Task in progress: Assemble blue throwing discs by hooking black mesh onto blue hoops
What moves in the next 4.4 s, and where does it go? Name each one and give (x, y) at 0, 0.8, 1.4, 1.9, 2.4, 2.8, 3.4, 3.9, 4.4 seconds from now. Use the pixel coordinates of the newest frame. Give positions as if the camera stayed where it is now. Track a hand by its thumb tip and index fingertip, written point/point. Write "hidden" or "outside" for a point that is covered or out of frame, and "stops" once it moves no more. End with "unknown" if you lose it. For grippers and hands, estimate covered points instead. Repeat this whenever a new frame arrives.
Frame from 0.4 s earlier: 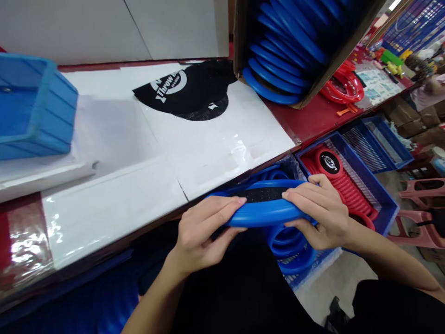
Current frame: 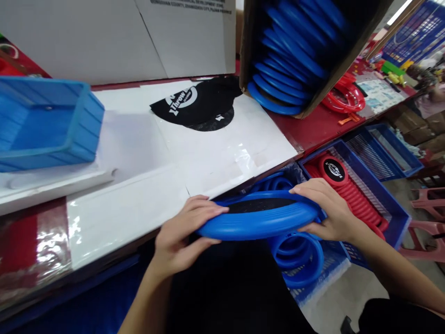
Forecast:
blue throwing disc with black mesh: (261, 214) (254, 206) (257, 217) (258, 208) (237, 202) (248, 215) (251, 214) (233, 309) (213, 258)
left hand: (223, 238)/(228, 212) (230, 224)/(225, 211) (240, 231)/(239, 211) (226, 220)/(223, 204) (172, 209)/(183, 206) (173, 201)/(175, 191) (224, 213)/(228, 199) (187, 216)/(202, 201) (197, 326)/(209, 289)
right hand: (294, 228)/(291, 194) (297, 200)/(288, 183) (281, 216)/(272, 202) (286, 208)/(280, 191) (287, 190)/(276, 164) (314, 195)/(289, 162) (325, 157)/(287, 109) unknown

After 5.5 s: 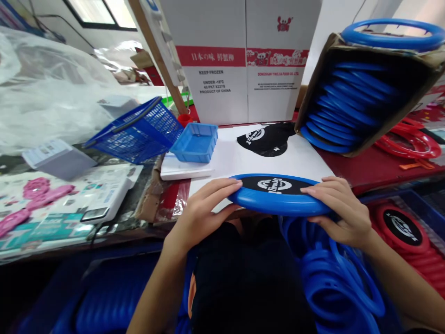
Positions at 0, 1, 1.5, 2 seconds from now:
blue throwing disc with black mesh: (278, 194) (222, 197) (232, 221) (225, 271)
left hand: (236, 202)/(243, 186) (186, 205)/(182, 188) (185, 234)/(177, 212) outside/(183, 312)
right hand: (307, 216)/(305, 190) (264, 204)/(250, 188) (261, 248)/(239, 228) unknown

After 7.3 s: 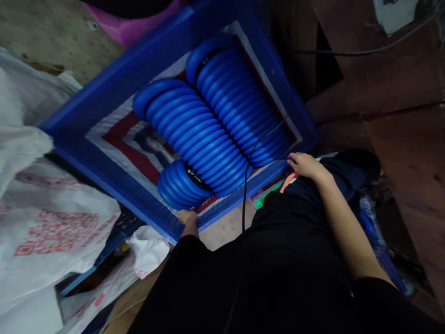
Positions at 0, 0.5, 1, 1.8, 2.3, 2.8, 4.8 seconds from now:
blue throwing disc with black mesh: (193, 181) (194, 182) (193, 183) (193, 185) (195, 185) hidden (198, 190)
left hand: (197, 208)/(190, 209) (166, 164)/(161, 164) unknown
right hand: (288, 161)/(286, 161) (287, 162)/(287, 162) (286, 160)/(287, 159) (276, 174)/(277, 169) (275, 179)/(273, 175) (275, 178)/(274, 175) (279, 180)/(274, 177)

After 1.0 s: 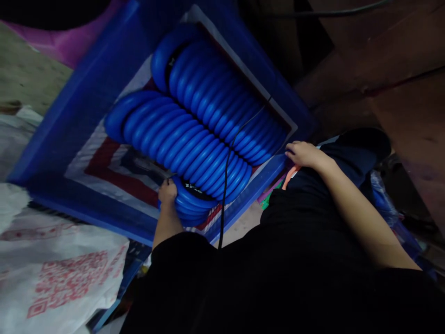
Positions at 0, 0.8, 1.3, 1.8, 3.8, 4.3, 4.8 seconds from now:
right hand: (286, 154)/(286, 152) (278, 169)/(277, 164) (277, 176)/(274, 171) (278, 175)/(276, 171) (282, 176)/(277, 173) (281, 177)/(277, 171) (283, 172)/(277, 168)

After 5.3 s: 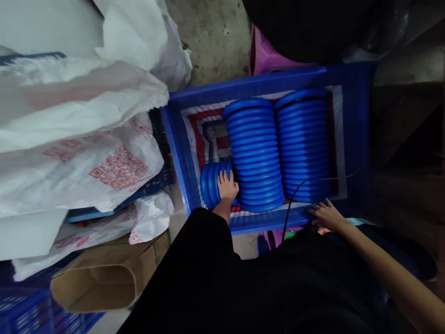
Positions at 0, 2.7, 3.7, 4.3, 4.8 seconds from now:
left hand: (235, 182)/(231, 170) (225, 179)/(212, 178) (226, 173)/(215, 171) (230, 173)/(217, 173) (231, 173)/(217, 173)
right hand: (313, 220)/(307, 212) (303, 219)/(295, 207) (305, 220)/(297, 208) (313, 224)/(303, 213) (314, 225)/(305, 214)

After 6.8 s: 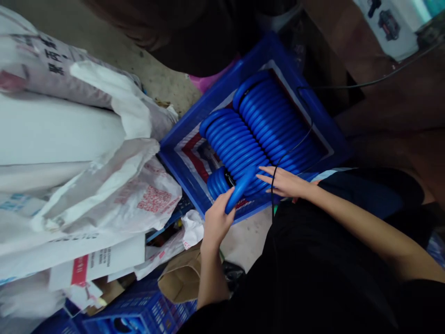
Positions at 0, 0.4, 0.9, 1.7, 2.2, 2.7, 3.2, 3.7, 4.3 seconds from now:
blue throwing disc with black mesh: (241, 188) (301, 198) (354, 201) (363, 202) (341, 196) (341, 194) (358, 196) (362, 195) (352, 192)
left hand: (233, 204)/(233, 186) (290, 217)/(301, 197) (334, 223)/(363, 203) (344, 217)/(373, 206) (311, 211)/(326, 194) (340, 210)/(361, 195) (345, 210)/(373, 199) (345, 209)/(369, 196) (325, 204)/(337, 185)
right hand: (268, 190)/(256, 176) (313, 213)/(319, 191) (362, 226)/(374, 197) (375, 223)/(388, 202) (360, 220)/(355, 192) (353, 216)/(339, 190) (367, 226)/(360, 195) (372, 224)/(373, 191) (376, 222)/(379, 192)

